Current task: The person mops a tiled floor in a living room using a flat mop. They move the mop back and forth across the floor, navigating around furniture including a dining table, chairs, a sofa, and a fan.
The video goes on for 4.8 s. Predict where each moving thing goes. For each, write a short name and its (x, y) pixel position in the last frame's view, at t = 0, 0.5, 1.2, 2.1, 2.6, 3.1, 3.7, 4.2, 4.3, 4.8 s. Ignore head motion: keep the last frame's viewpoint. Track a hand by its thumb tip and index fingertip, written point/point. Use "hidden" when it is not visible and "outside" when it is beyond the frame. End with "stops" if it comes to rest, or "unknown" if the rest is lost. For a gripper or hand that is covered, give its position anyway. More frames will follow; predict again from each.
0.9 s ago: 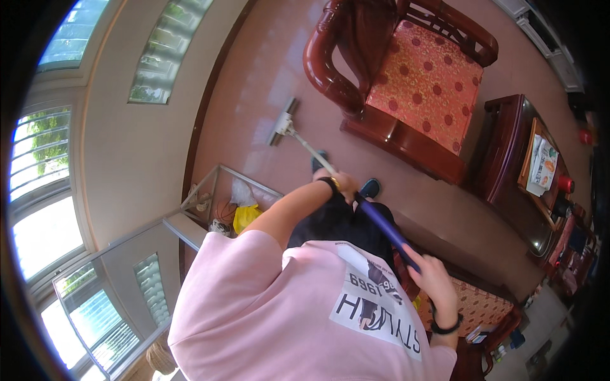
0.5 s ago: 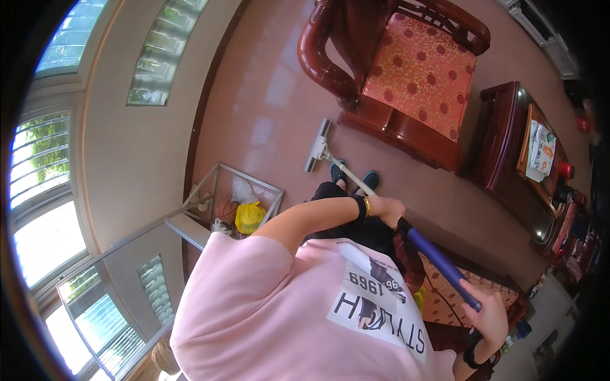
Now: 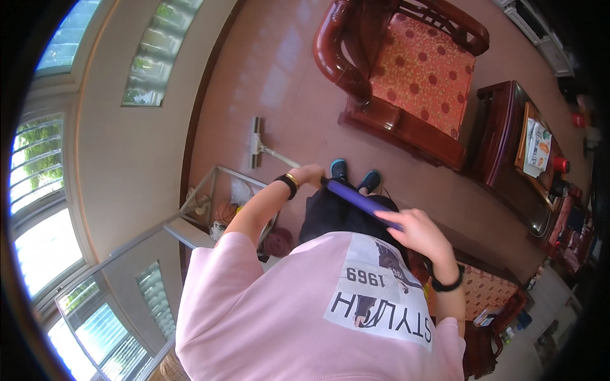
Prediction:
flat mop with purple handle: (330, 185) (326, 178) (474, 211) (445, 201) (454, 203) (497, 216) (516, 232) (482, 221) (479, 223) (483, 235)
left hand: (322, 187)/(322, 183) (321, 177)/(320, 175) (451, 213)/(448, 208) (426, 202)/(422, 196) (428, 196)/(429, 193) (477, 214)/(475, 209) (498, 233)/(495, 229) (457, 218)/(457, 213) (456, 219)/(456, 215) (461, 227)/(460, 225)
right hand: (393, 232)/(380, 213) (393, 212)/(374, 194) (526, 243)/(520, 229) (505, 236)/(499, 221) (504, 234)/(498, 217) (534, 240)/(529, 230) (550, 256)/(549, 247) (518, 252)/(518, 238) (516, 254)/(514, 241) (514, 267)/(513, 253)

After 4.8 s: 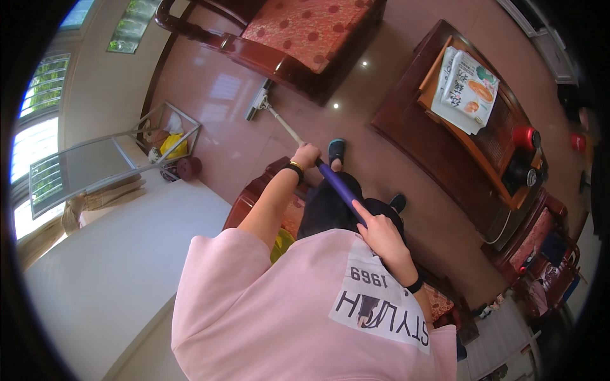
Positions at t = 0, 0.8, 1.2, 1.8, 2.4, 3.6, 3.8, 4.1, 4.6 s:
flat mop with purple handle: (322, 167) (394, 223) (389, 222) (417, 245) (465, 301) (436, 258) (456, 267) (477, 297) (487, 321)
left hand: (314, 162)/(316, 161) (375, 210)/(375, 207) (372, 211)/(371, 205) (399, 230)/(398, 226) (452, 292)/(450, 289) (417, 238)/(419, 237) (439, 249)/(441, 248) (464, 285)/(464, 283) (477, 314)/(477, 312)
right hand: (361, 228)/(357, 201) (434, 280)/(433, 260) (427, 281)/(428, 261) (446, 295)/(448, 279) (482, 346)/(489, 332) (461, 301)/(462, 287) (475, 304)/(477, 294) (489, 333)/(492, 324) (492, 360)/(498, 349)

